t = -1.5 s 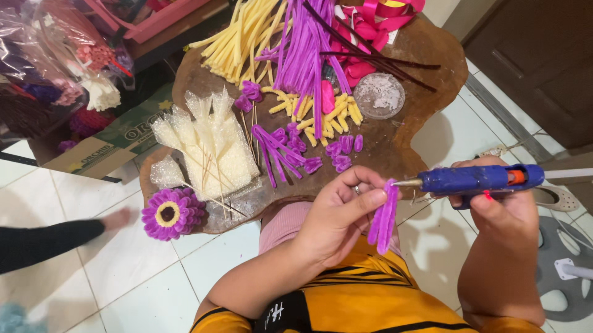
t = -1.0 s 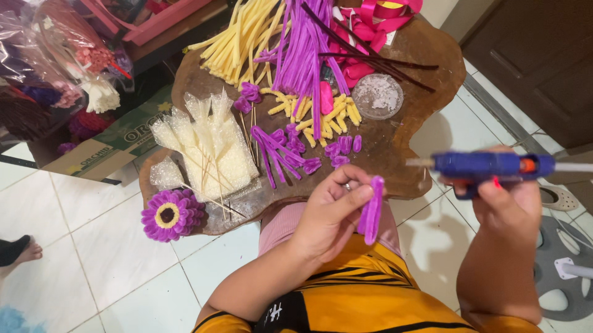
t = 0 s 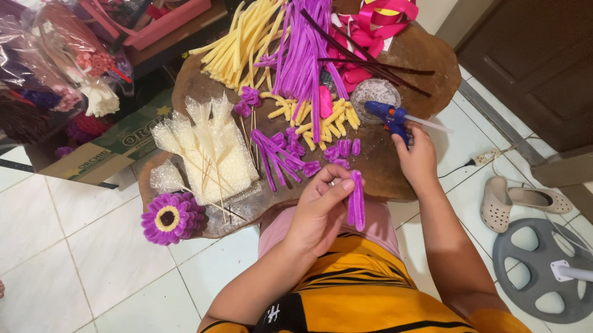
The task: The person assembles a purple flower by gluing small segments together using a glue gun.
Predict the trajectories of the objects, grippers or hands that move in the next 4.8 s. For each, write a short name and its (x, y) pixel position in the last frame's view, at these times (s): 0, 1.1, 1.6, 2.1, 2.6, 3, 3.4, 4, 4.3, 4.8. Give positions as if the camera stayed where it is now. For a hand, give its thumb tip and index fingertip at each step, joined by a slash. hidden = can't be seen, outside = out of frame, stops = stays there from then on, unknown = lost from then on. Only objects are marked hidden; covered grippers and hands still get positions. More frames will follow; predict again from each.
folded purple pipe cleaner piece: (357, 199) (372, 209) (379, 219) (393, 228) (395, 230) (396, 229) (396, 230) (395, 229) (397, 228) (378, 209)
left hand: (349, 184)/(346, 177) (362, 192)/(356, 185) (373, 204)/(365, 195) (387, 222)/(381, 212) (391, 224)/(388, 216) (394, 225)/(390, 217) (394, 226)/(390, 218) (391, 223)/(376, 204) (392, 221)/(380, 206) (381, 204)/(370, 186)
right hand: (394, 135)/(405, 127) (376, 243)/(382, 227) (387, 243)/(383, 238) (401, 226)/(403, 221) (407, 225)/(408, 218) (403, 226)/(408, 219) (402, 228)/(395, 215) (403, 225)/(393, 211) (402, 222)/(397, 217) (393, 204)/(388, 200)

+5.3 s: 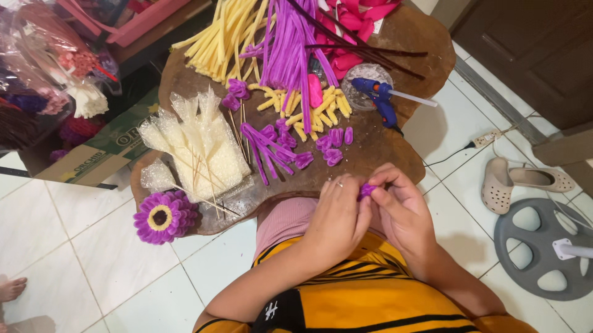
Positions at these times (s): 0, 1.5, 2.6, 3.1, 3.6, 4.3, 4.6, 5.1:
folded purple pipe cleaner piece: (367, 191) (379, 222) (356, 184) (362, 192) (359, 194) (363, 210) (368, 209) (371, 204)
left hand: (368, 199)/(367, 185) (389, 217)/(390, 236) (366, 192)/(366, 174) (364, 195)/(360, 186) (356, 189)/(359, 187) (359, 193)/(371, 192) (363, 193)/(371, 191) (366, 200)/(368, 201)
right hand: (373, 188)/(370, 185) (385, 211)/(381, 210) (361, 198)/(367, 185) (375, 195)/(375, 187) (364, 210)/(363, 190) (370, 234)/(361, 223) (368, 230)/(362, 219) (372, 213)/(379, 205)

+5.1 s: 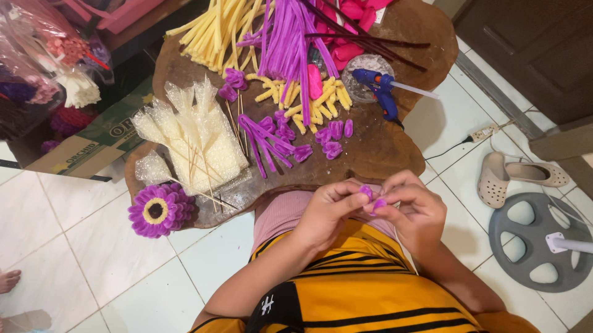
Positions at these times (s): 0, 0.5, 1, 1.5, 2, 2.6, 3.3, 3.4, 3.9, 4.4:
blue hot glue gun: (377, 81) (377, 81) (377, 81) (377, 81) (418, 70) (462, 129) (465, 153) (465, 153) (467, 154) (469, 158)
folded purple pipe cleaner piece: (372, 199) (370, 203) (366, 204) (342, 176) (335, 153) (370, 165) (379, 182) stops
left hand: (367, 195)/(369, 195) (371, 202)/(371, 201) (366, 202)/(365, 202) (334, 175)/(336, 175) (329, 156)/(334, 152) (361, 163)/(357, 152) (371, 180)/(368, 166) stops
right hand: (373, 208)/(381, 200) (373, 207)/(384, 203) (368, 204)/(380, 182) (386, 108)/(421, 79) (434, 73)/(429, 74) (503, 147)/(480, 128) (511, 168)/(481, 145) (508, 165)/(479, 146) (508, 167)/(480, 144) (512, 170)/(484, 146)

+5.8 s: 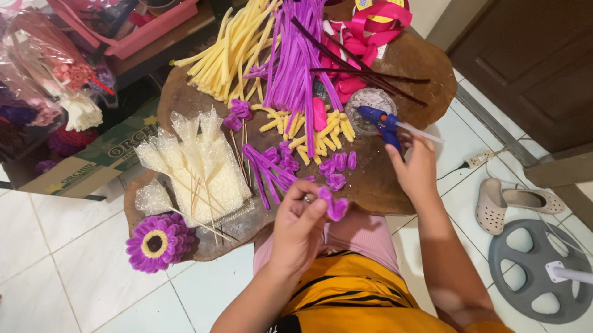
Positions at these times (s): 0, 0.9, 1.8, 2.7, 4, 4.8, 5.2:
folded purple pipe cleaner piece: (333, 203) (380, 219) (380, 215) (372, 228) (371, 218) (363, 216) (363, 198)
left hand: (325, 200)/(321, 191) (373, 222)/(365, 214) (376, 220)/(371, 217) (375, 219)/(370, 211) (371, 226)/(371, 214) (370, 223)/(362, 219) (370, 211)/(371, 200)
right hand: (388, 146)/(405, 127) (386, 231)/(396, 221) (381, 222)/(388, 216) (376, 217)/(372, 210) (378, 222)/(380, 215) (372, 209)/(371, 210) (366, 206)/(361, 205)

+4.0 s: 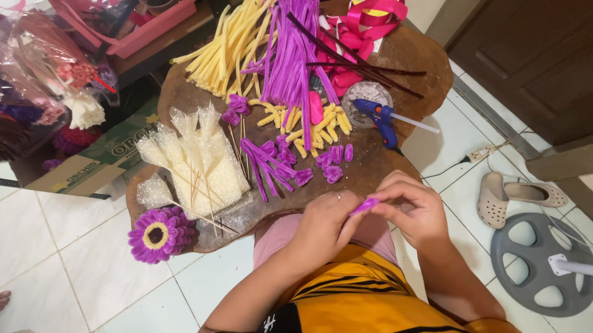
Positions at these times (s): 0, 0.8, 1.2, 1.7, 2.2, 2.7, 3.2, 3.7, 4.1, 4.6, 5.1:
folded purple pipe cleaner piece: (364, 206) (357, 204) (357, 187) (359, 207) (358, 210) (370, 222) (369, 218) (358, 207) (356, 206) (352, 200) (352, 203)
left hand: (365, 214)/(365, 202) (364, 211)/(356, 207) (363, 200)/(365, 189) (366, 215)/(367, 227) (356, 214)/(354, 231) (360, 221)/(364, 239) (360, 220)/(362, 241) (356, 217)/(349, 232) (357, 217)/(347, 233) (348, 209)/(348, 229) (353, 213)/(357, 228)
right hand: (370, 209)/(372, 202) (366, 197)/(364, 199) (360, 195)/(355, 195) (358, 209)/(355, 190) (358, 207)/(356, 200) (370, 217)/(363, 211) (379, 215)/(365, 204) (361, 209)/(367, 207) (357, 206)/(363, 206) (353, 209)/(366, 202) (352, 209)/(362, 207)

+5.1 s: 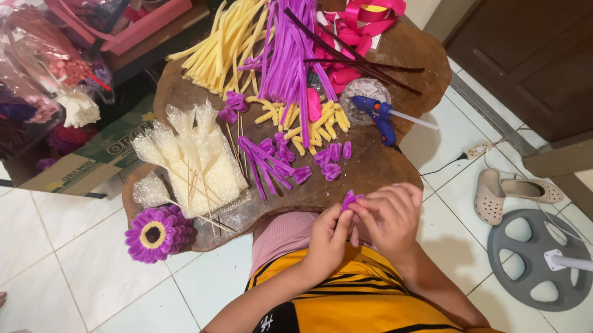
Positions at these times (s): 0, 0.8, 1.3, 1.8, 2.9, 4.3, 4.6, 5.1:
folded purple pipe cleaner piece: (351, 201) (371, 223) (371, 224) (363, 211) (345, 201) (322, 185) (322, 173) (325, 171)
left hand: (352, 211)/(356, 225) (361, 226)/(365, 242) (362, 229)/(369, 243) (355, 216)/(354, 234) (345, 206)/(353, 222) (283, 211)/(283, 202) (196, 153)/(198, 141) (238, 132)/(240, 134)
right hand: (351, 207)/(361, 205) (368, 215)/(362, 213) (373, 216)/(363, 214) (353, 211)/(330, 200) (355, 197)/(328, 182) (327, 199)/(324, 194) (321, 185)/(317, 180) (333, 194)/(327, 189)

